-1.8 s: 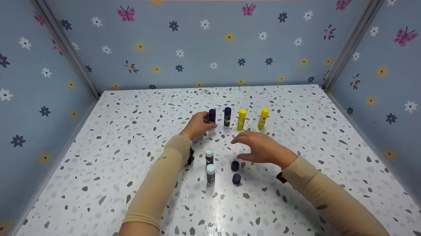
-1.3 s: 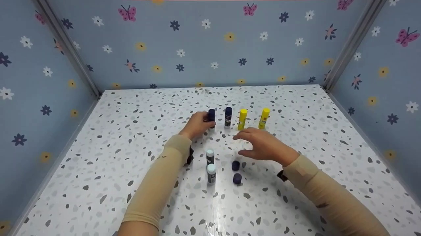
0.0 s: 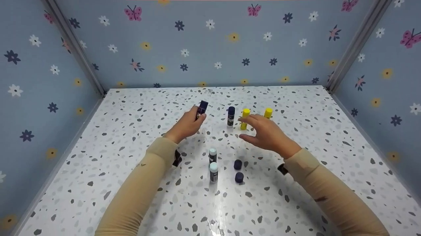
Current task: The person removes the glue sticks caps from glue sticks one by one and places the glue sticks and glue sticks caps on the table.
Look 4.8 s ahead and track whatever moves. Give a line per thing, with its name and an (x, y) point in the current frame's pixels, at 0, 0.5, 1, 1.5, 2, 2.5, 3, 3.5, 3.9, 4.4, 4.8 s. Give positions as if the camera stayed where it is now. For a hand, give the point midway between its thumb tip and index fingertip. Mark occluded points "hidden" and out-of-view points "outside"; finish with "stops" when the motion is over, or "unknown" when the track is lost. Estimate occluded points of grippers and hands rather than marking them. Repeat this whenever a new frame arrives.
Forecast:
dark blue glue stick: (200, 112) (205, 116) (214, 120) (219, 123) (223, 124) (222, 124) (220, 124) (220, 124) (222, 125) (221, 127) (202, 121)
dark blue glue stick cap: (203, 105) (210, 110) (221, 118) (227, 122) (230, 124) (229, 124) (227, 123) (227, 124) (229, 125) (229, 126) (245, 121)
left hand: (200, 111) (203, 115) (209, 121) (212, 122) (215, 122) (214, 120) (210, 121) (210, 122) (212, 124) (212, 127) (193, 122)
right hand: (234, 126) (231, 123) (228, 121) (223, 121) (222, 121) (221, 124) (218, 124) (218, 124) (220, 125) (221, 127) (236, 121)

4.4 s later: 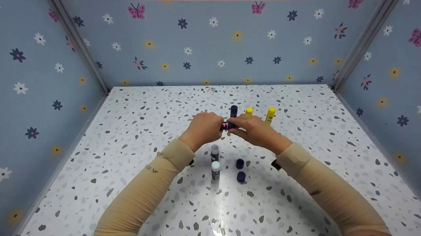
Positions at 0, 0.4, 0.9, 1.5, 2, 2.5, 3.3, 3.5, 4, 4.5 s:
dark blue glue stick: (224, 126) (204, 120) (205, 120) (205, 118) (207, 118) (208, 118) (209, 122) (209, 124) (211, 130) (213, 138)
dark blue glue stick cap: (232, 125) (248, 120) (246, 121) (240, 133) (239, 143) (239, 149) (238, 153) stops
left hand: (214, 126) (196, 121) (195, 121) (208, 120) (204, 120) (206, 120) (210, 123) (209, 125) (209, 131) (210, 139)
right hand: (223, 126) (239, 120) (237, 121) (234, 131) (233, 141) (233, 148) (234, 153) stops

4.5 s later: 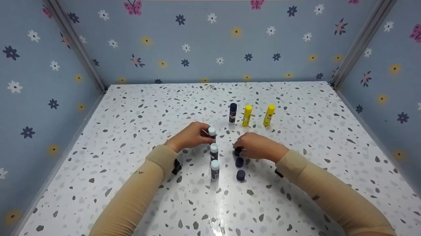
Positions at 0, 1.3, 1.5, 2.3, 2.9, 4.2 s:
right hand: (234, 151) (233, 150) (233, 147) (254, 109) (265, 105) (263, 109)

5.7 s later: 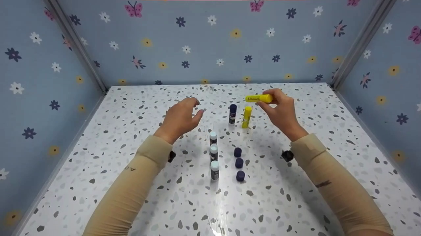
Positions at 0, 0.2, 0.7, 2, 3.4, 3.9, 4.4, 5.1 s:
yellow glue stick: (255, 99) (248, 101) (236, 108) (225, 116) (225, 121) (215, 116) (214, 116) (206, 112)
yellow glue stick cap: (268, 98) (262, 101) (252, 105) (236, 114) (234, 121) (244, 118) (243, 119) (240, 127)
left hand: (196, 105) (202, 105) (213, 109) (216, 115) (215, 118) (204, 114) (204, 115) (201, 115)
right hand: (255, 96) (251, 97) (241, 103) (225, 113) (226, 119) (236, 116) (237, 118) (233, 127)

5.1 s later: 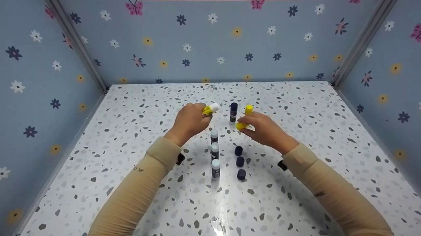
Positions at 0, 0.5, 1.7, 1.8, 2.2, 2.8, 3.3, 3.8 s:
yellow glue stick: (207, 110) (203, 107) (203, 107) (203, 107) (204, 108) (208, 113) (211, 121) (213, 127)
yellow glue stick cap: (241, 125) (239, 132) (237, 142) stops
left hand: (202, 113) (206, 108) (203, 106) (203, 106) (204, 106) (209, 112) (210, 119) (211, 125)
right hand: (234, 125) (233, 130) (230, 140) stops

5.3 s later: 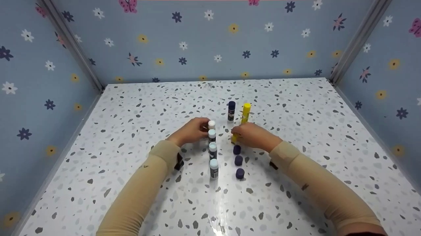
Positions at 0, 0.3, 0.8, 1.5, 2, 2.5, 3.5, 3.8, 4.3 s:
yellow glue stick: (246, 113) (246, 113) (246, 113) (246, 113) (245, 114) (245, 115) (252, 100) (249, 97) (235, 103)
left hand: (208, 129) (208, 130) (204, 126) (193, 120) (191, 120) (189, 118) (197, 105) (202, 104) (214, 105)
right hand: (228, 136) (229, 136) (229, 129) (239, 105) (238, 106) (239, 109) (247, 98) (245, 94) (236, 98)

